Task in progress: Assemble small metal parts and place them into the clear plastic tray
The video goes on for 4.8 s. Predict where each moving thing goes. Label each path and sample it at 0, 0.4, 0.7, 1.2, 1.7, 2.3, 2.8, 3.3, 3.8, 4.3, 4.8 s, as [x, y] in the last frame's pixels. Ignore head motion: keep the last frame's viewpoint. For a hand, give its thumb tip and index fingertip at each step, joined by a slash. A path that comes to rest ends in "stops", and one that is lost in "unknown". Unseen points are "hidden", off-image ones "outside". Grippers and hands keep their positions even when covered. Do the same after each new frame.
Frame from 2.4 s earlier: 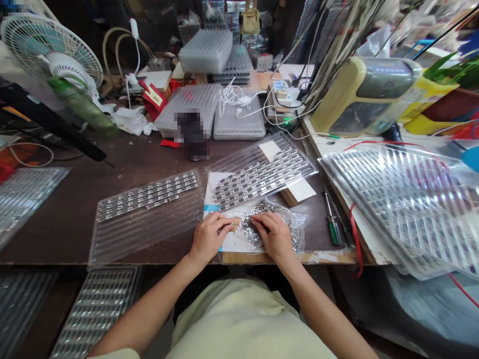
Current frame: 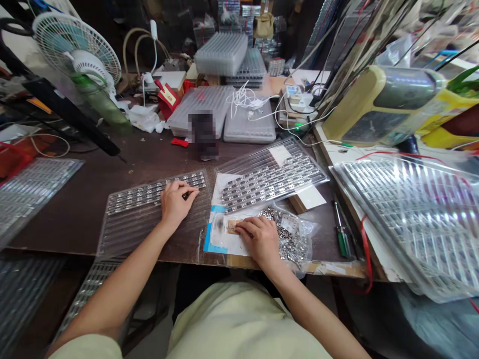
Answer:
small flat metal part: hidden hidden [222, 188] [233, 222] [239, 228] [234, 220] [239, 222] [244, 224] [246, 225] [201, 190] hidden
left hand: [195, 190]/[194, 189] [221, 189]/[221, 189] [222, 190]/[222, 189] [234, 225]/[235, 222] [239, 228]/[242, 224] [233, 222]/[237, 218] [234, 220]/[237, 218] [246, 227]/[247, 223] [247, 227]/[249, 225] [201, 189]/[200, 189] [222, 185]/[221, 185]
right hand: [237, 225]/[237, 225] [240, 225]/[236, 220] [260, 227]/[261, 221] [266, 223]/[261, 220] [266, 221]/[261, 219] [238, 225]/[235, 222] [264, 221]/[263, 220] [269, 223]/[263, 219] [266, 222]/[261, 218] [240, 228]/[242, 228] [238, 226]/[235, 224]

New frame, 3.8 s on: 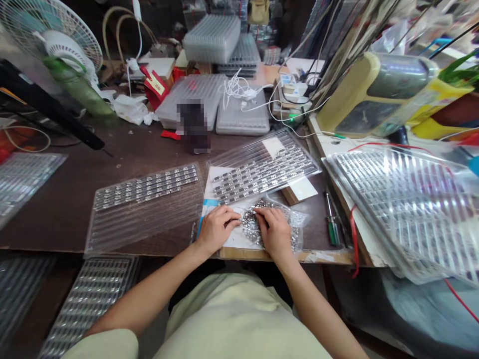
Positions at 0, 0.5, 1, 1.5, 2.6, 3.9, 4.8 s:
small flat metal part: [239, 218] [193, 184] hidden hidden hidden hidden hidden
small flat metal part: hidden hidden hidden [212, 203] [226, 215] [230, 211] [208, 190]
left hand: [239, 220]/[242, 218] [193, 183]/[192, 183] [215, 178]/[214, 179] [208, 206]/[212, 202] [225, 215]/[227, 212] [231, 213]/[232, 210] [211, 192]/[212, 189]
right hand: [259, 214]/[253, 211] [232, 221]/[235, 221] [230, 219]/[228, 217] [252, 217]/[253, 215] [234, 221]/[235, 220] [253, 217]/[251, 217] [237, 220]/[239, 221]

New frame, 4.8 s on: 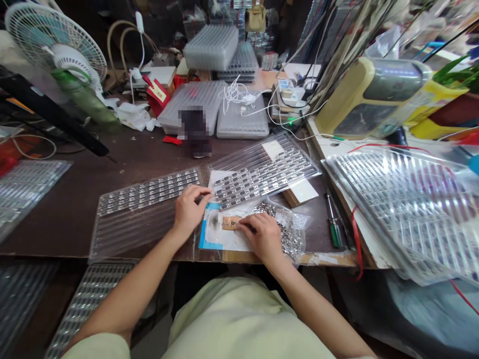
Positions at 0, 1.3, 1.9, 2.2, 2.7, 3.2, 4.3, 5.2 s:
small flat metal part: hidden [223, 216] [233, 223] [234, 222] [227, 216] [233, 214] [196, 186] hidden
left hand: [213, 195]/[214, 193] [224, 220]/[225, 216] [234, 224]/[236, 220] [231, 222]/[234, 219] [227, 217]/[228, 215] [234, 216]/[235, 213] [194, 186]/[194, 185] [208, 194]/[210, 191]
right hand: [240, 223]/[242, 225] [256, 219]/[256, 221] [263, 218]/[256, 214] [240, 221]/[241, 221] [247, 222]/[249, 211] [260, 218]/[258, 218] [232, 224]/[233, 225] [256, 223]/[259, 216]

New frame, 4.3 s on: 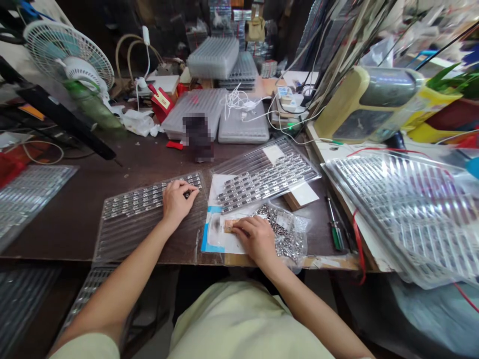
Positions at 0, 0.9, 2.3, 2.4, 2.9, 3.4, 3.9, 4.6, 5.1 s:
small flat metal part: hidden [210, 193] [229, 218] [228, 217] [238, 220] [242, 224] [232, 216] hidden hidden
left hand: [196, 189]/[196, 188] [210, 197]/[212, 193] [226, 218]/[228, 216] [226, 218]/[228, 216] [238, 223]/[240, 219] [243, 227]/[246, 225] [232, 213]/[234, 212] [221, 194]/[219, 195] [218, 210]/[224, 205]
right hand: [233, 227]/[234, 227] [257, 226]/[260, 218] [231, 224]/[231, 224] [232, 225]/[231, 223] [257, 223]/[256, 222] [262, 222]/[257, 218] [248, 224]/[247, 225] [239, 225]/[236, 219] [255, 225]/[253, 223]

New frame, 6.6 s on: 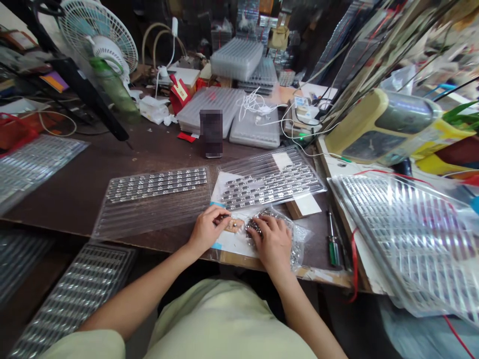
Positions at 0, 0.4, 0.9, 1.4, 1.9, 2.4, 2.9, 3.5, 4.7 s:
small flat metal part: [230, 216] [241, 223] [242, 226] [201, 183] [200, 185] hidden hidden hidden hidden
small flat metal part: hidden hidden hidden hidden hidden [223, 187] [229, 218] [234, 225] [235, 214]
left hand: [228, 217]/[231, 215] [243, 224]/[245, 222] [243, 228]/[245, 227] [200, 182]/[200, 182] [199, 186]/[201, 185] [222, 189]/[223, 188] [230, 220]/[231, 217] [236, 226]/[237, 224] [235, 217]/[237, 215]
right hand: [249, 225]/[251, 217] [257, 225]/[253, 223] [263, 225]/[256, 221] [233, 225]/[233, 225] [250, 226]/[253, 217] [258, 226]/[257, 227] [262, 225]/[257, 222] [257, 225]/[255, 225] [256, 227]/[256, 227]

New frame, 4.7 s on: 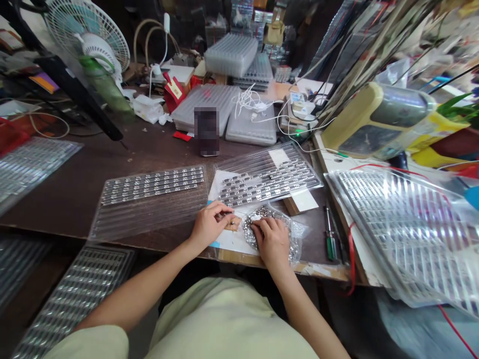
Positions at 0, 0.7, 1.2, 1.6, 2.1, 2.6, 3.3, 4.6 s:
small flat metal part: [233, 212] [241, 224] [203, 182] [201, 184] hidden hidden hidden hidden
small flat metal part: hidden hidden hidden hidden hidden [223, 213] [231, 223] [240, 223]
left hand: [233, 215]/[235, 213] [242, 227]/[244, 225] [202, 182]/[202, 180] [200, 184]/[201, 182] [227, 178]/[226, 179] [222, 218]/[225, 214] [233, 223]/[236, 222] [240, 224]/[242, 222]
right hand: [254, 225]/[254, 224] [260, 223]/[255, 220] [231, 224]/[232, 224] [231, 222]/[229, 221] [254, 226]/[254, 222] [258, 223]/[256, 223] [257, 222]/[253, 220] [258, 223]/[253, 218]

